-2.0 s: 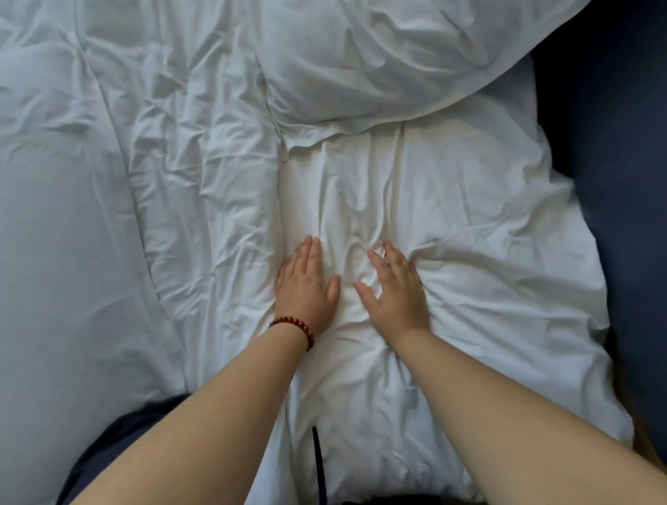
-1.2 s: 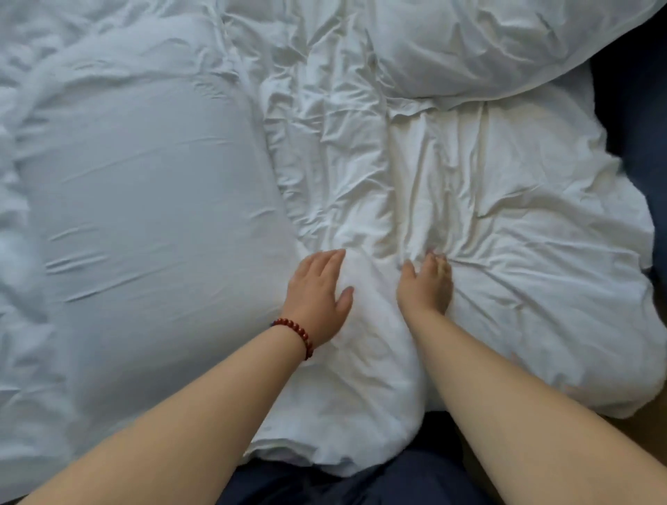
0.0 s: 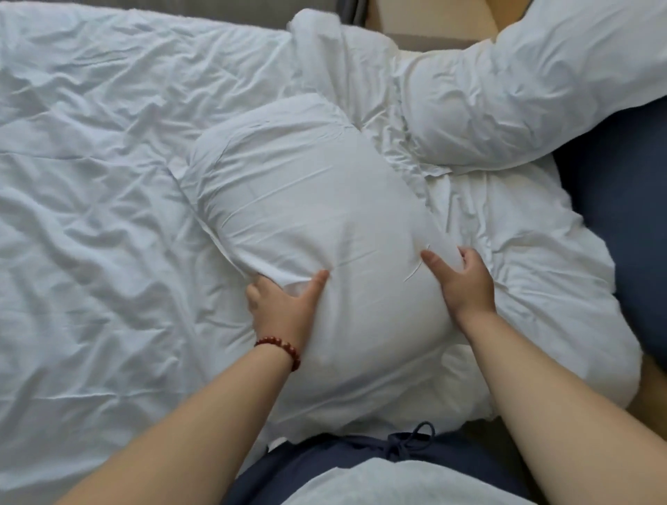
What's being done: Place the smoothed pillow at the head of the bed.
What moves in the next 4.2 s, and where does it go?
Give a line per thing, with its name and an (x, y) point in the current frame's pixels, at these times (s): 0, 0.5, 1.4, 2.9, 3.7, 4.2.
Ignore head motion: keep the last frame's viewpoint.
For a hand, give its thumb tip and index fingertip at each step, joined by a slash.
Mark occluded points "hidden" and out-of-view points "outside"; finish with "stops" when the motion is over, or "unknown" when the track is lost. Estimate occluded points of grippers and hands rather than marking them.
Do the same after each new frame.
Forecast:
smooth white pillow in flanged pillowcase: (328, 245) (441, 236) (410, 182) outside (595, 88) (629, 78)
left hand: (325, 268)/(274, 275) (481, 168)/(404, 173) (534, 140)/(506, 6) unknown
right hand: (424, 252)/(444, 253) (647, 203)/(660, 168) outside unknown

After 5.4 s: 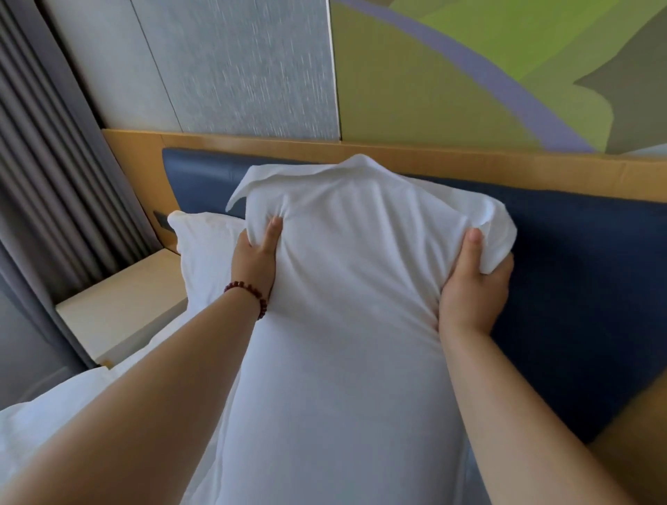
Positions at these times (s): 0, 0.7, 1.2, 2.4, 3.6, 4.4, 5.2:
smooth white pillow in flanged pillowcase: (354, 380) (359, 361) (393, 362) (397, 387) (397, 411) (367, 434) (370, 434)
left hand: (276, 216)/(265, 222) (319, 377)/(279, 345) (334, 342)/(305, 319) (277, 478)/(255, 486) outside outside outside
right hand: (478, 232)/(489, 237) (412, 385)/(432, 368) (463, 385)/(479, 379) outside outside outside outside

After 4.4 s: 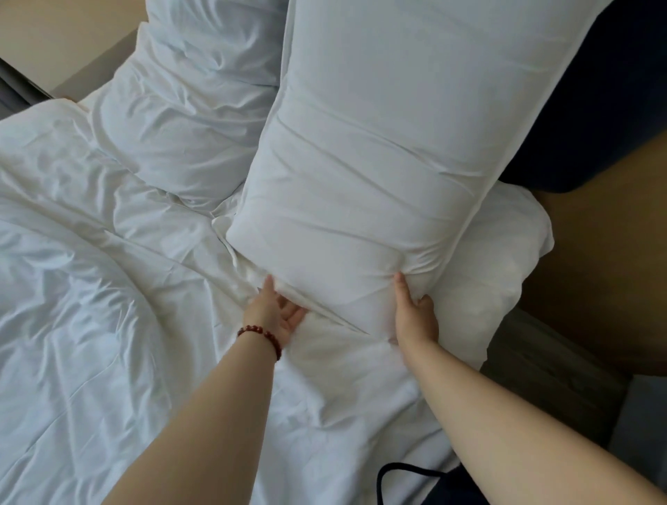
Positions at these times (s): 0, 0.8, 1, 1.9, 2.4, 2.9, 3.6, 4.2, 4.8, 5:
smooth white pillow in flanged pillowcase: (391, 135) (395, 134) (402, 120) (414, 134) (410, 143) (406, 147) (399, 158) (400, 162) stops
left hand: (275, 276)/(282, 281) (298, 246)/(314, 263) (322, 212)/(325, 237) (372, 176)/(360, 151) (367, 189)/(353, 161) (339, 221)/(317, 201) (357, 297)/(364, 302) (380, 314)/(387, 322) (346, 290)/(346, 303) (316, 268)/(317, 276)
right hand: (397, 267)/(407, 296) (394, 237)/(430, 234) (407, 223)/(445, 224) (384, 191)/(393, 168) (376, 207)/(387, 177) (374, 246)/(384, 212) (374, 250)/(381, 216) (380, 254)/(387, 218) (367, 270)/(362, 241) (345, 265)/(336, 239)

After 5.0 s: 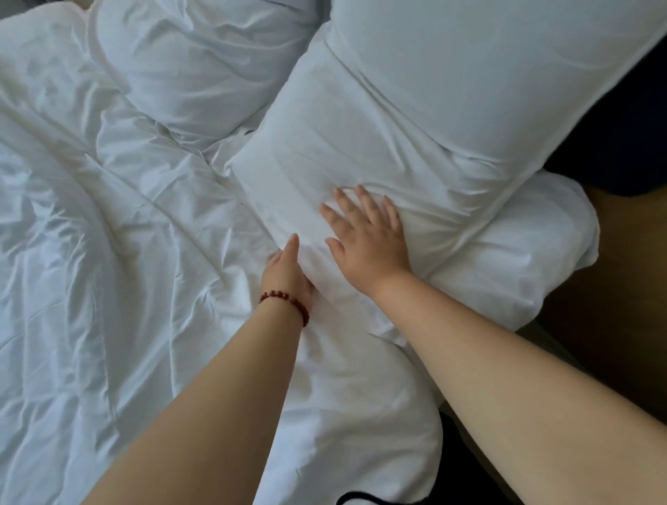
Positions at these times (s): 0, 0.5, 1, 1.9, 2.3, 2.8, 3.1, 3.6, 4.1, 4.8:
smooth white pillow in flanged pillowcase: (422, 120) (399, 106) (370, 104) (413, 92) (478, 3) (478, 3) (477, 17) (469, 40) (464, 38) (442, 44)
left hand: (298, 235)/(301, 244) (216, 154)/(229, 176) (201, 153)/(205, 158) (290, 146)/(272, 127) (321, 65)/(311, 37) outside outside outside outside outside
right hand: (332, 238)/(327, 206) (282, 159)/(279, 128) (293, 164)/(288, 132) (310, 163)/(309, 137) (386, 73)/(397, 32) outside outside outside outside outside

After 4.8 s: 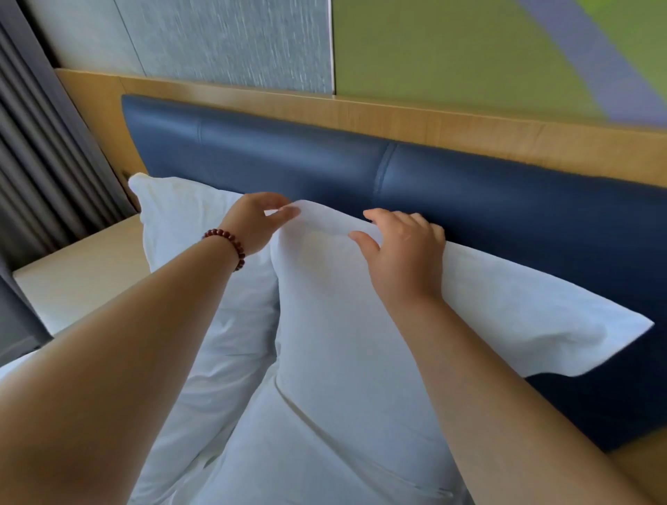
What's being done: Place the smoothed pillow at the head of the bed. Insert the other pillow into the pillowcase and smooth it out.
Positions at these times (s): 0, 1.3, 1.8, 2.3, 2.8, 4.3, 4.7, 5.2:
left hand: (296, 206)/(292, 208) (266, 232)/(256, 207) (384, 375)/(368, 330) outside unknown
right hand: (357, 231)/(369, 219) (375, 253)/(392, 228) (419, 359)/(428, 312) outside unknown

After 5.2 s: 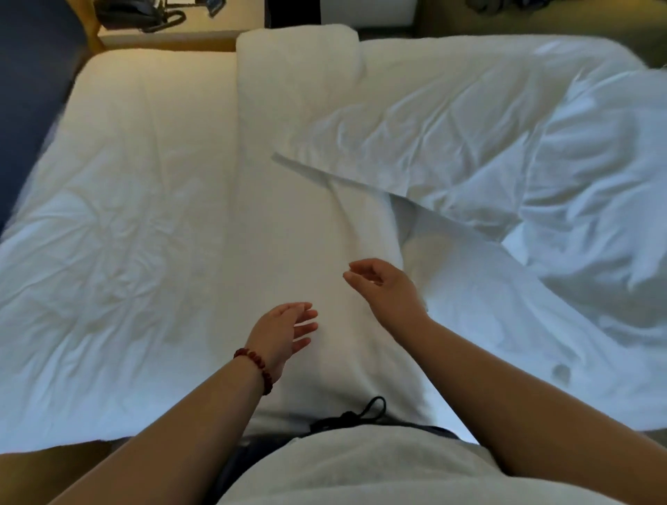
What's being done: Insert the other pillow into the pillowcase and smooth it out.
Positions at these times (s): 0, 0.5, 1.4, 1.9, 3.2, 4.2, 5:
white pillow in loose, wrinkled pillowcase: (511, 167) (511, 167) (456, 146) (310, 176) (198, 197) (219, 176) (69, 91)
left hand: (300, 308)/(313, 309) (435, 132)/(422, 167) (407, 117)/(403, 129) (276, 143)/(276, 156) (160, 179)/(129, 92) (323, 83)/(275, 41) outside
right hand: (346, 273)/(349, 269) (476, 144)/(492, 131) (457, 153)/(487, 116) (342, 201)/(352, 120) (244, 126)/(274, 83) (332, 71)/(326, 57) outside

